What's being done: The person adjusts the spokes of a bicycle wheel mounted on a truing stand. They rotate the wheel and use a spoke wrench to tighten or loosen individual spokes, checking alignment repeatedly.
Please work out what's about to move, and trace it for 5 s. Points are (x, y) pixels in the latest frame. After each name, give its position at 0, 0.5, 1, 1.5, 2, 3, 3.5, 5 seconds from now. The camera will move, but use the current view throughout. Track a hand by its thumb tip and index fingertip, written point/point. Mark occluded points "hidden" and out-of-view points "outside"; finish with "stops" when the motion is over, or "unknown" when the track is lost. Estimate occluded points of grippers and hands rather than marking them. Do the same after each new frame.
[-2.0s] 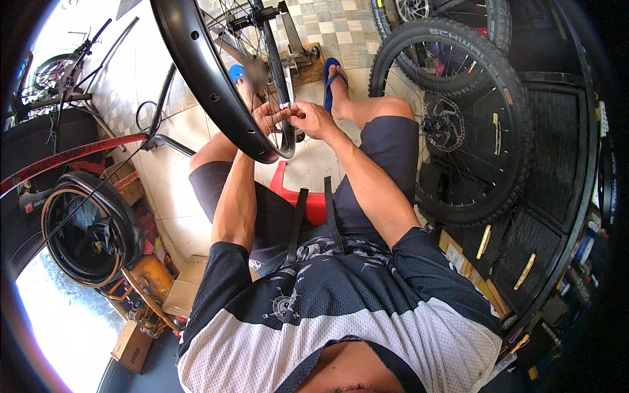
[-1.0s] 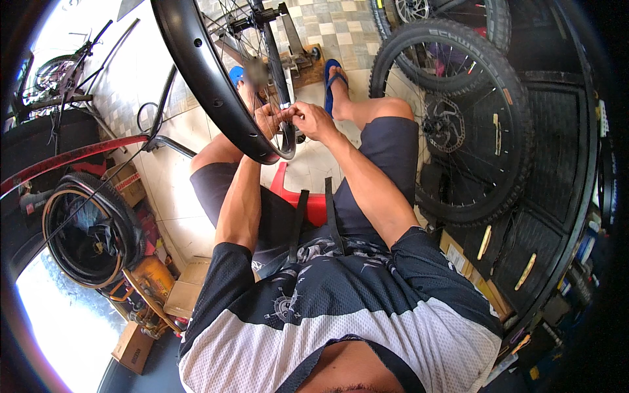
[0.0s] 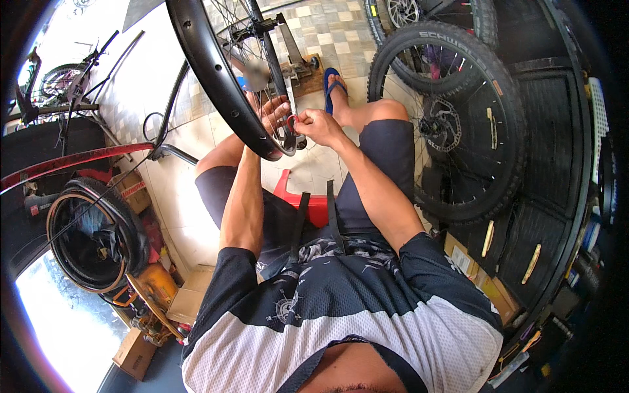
black tireless bicycle wheel: (234, 77) (226, 81) (229, 88) (230, 89) (257, 87) (295, 77) (290, 80) (266, 85)
small red spoke wrench: (293, 121) (287, 122) (287, 118) (288, 119) (291, 112) (337, 77) (333, 79) (331, 82)
left hand: (284, 103)/(286, 97) (285, 110)/(278, 109) (288, 118)/(286, 120) (289, 117)/(286, 120) (281, 109)/(283, 113) (293, 102)/(292, 93) (291, 104)/(291, 99) (210, 50)/(218, 44)
right hand: (295, 126)/(299, 125) (287, 131)/(295, 130) (290, 124)/(293, 117) (289, 124)/(293, 117) (291, 119)/(296, 115) (337, 85)/(341, 83) (334, 86)/(340, 83) (331, 90)/(337, 86)

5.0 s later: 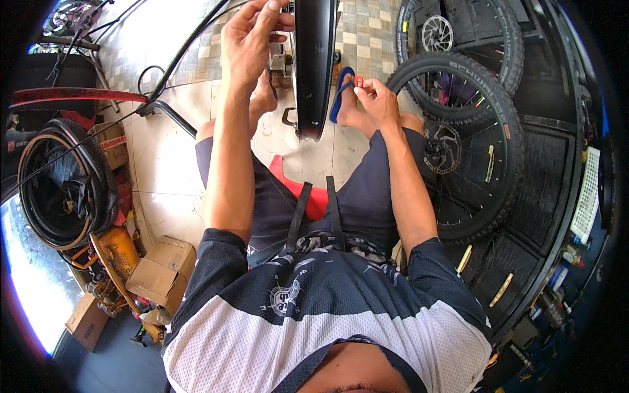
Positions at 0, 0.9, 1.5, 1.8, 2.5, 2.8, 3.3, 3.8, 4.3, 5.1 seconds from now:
left hand: (271, 8)/(278, 5) (290, 51)/(293, 71) (270, 35)/(274, 35) (288, 71)/(293, 85) (266, 22)/(273, 26) (286, 72)/(293, 89) (275, 15)/(287, 26) (287, 68)/(292, 84) (264, 19)/(277, 35) (263, 15)/(283, 36)

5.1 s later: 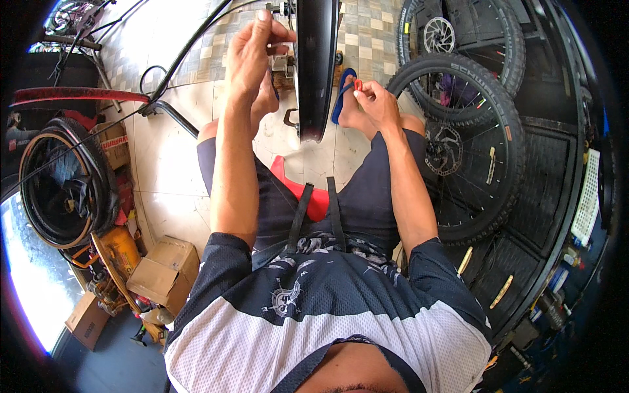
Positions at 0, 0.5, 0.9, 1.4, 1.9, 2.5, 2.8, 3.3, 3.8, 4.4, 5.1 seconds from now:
black tireless bicycle wheel: (316, 64) (315, 63) (313, 78) (309, 98) (310, 111) (309, 105) (309, 104) (308, 92) (308, 90) (309, 89) (308, 95)
left hand: (265, 16)/(284, 37) (290, 68)/(297, 89) (269, 28)/(279, 43) (301, 89)/(293, 87) (248, 27)/(265, 33) (278, 41)/(292, 48) (251, 30)/(271, 35) (280, 67)/(287, 71) (283, 68)/(291, 71) (292, 70)/(292, 70) (303, 52)/(301, 50)
right hand: (357, 92)/(362, 89) (358, 92)/(363, 89) (358, 95)/(364, 91) (351, 100)/(359, 95) (350, 104)/(357, 98) stops

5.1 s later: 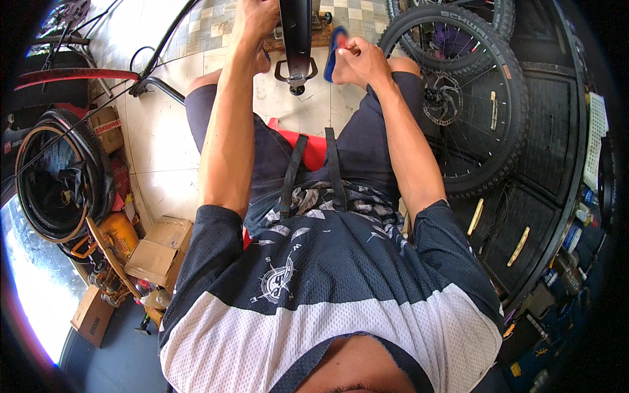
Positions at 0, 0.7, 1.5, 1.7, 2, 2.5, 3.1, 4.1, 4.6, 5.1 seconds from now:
black tireless bicycle wheel: (296, 37) (297, 39) (279, 33) (248, 27) (223, 24) (224, 24) (222, 28) (306, 28) stops
small red spoke wrench: (341, 41) (341, 42) (324, 37) (305, 45) (300, 55) (295, 55) (297, 59) (325, 53) stops
left hand: outside (286, 22)/(287, 20) (275, 27)/(279, 26) (268, 35)/(271, 38) (289, 52)/(289, 53) (293, 53)/(293, 55) (299, 57)/(286, 65) (291, 33)/(287, 32) (287, 33)/(286, 29) (286, 28)/(278, 24)
right hand: (341, 52)/(348, 48) (340, 52)/(347, 47) (322, 44)/(329, 42) (305, 50)/(311, 51) (299, 59)/(305, 60) (294, 62)/(299, 61) (298, 62)/(296, 59) (317, 53)/(322, 52) stops

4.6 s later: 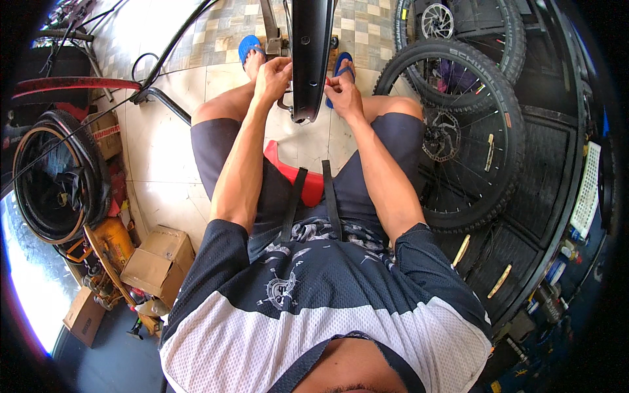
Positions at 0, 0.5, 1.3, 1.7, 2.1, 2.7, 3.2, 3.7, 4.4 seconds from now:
black tireless bicycle wheel: (311, 57) (311, 58) (309, 59) (309, 57) (310, 58) (306, 59) (264, 57) (242, 54) (252, 57)
small red spoke wrench: (327, 83) (327, 85) (326, 85) (325, 85) (325, 86) (324, 86) (306, 84) (299, 84) (305, 87)
left hand: (294, 64)/(292, 57) (293, 60)/(285, 55) (285, 16)/(280, 5) (291, 55)/(288, 52) (293, 56)/(290, 56) (280, 56)/(286, 63) (303, 80)/(304, 81) (298, 84)/(296, 84) (301, 83)/(288, 91)
right hand: (323, 86)/(328, 85) (321, 88)/(326, 86) (321, 88)/(326, 87) (320, 89)/(325, 87) (320, 90)/(324, 88) (315, 89)/(320, 88) (304, 87)/(309, 87) (299, 91)/(303, 90) (304, 90)/(302, 85)

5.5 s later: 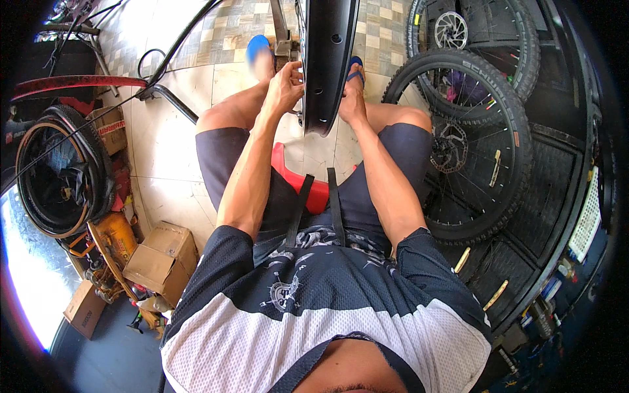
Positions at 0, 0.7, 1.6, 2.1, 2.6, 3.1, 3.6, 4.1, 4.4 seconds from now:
black tireless bicycle wheel: (326, 64) (288, 63) (292, 66) (301, 67) (320, 63) stops
small red spoke wrench: hidden (316, 88) (319, 93) (330, 88) (340, 84) stops
right hand: (325, 90)/(332, 86) (311, 93)/(317, 93) (305, 94)/(309, 88) (308, 93)/(308, 90) (327, 82)/(329, 80) (332, 83)/(335, 80) stops

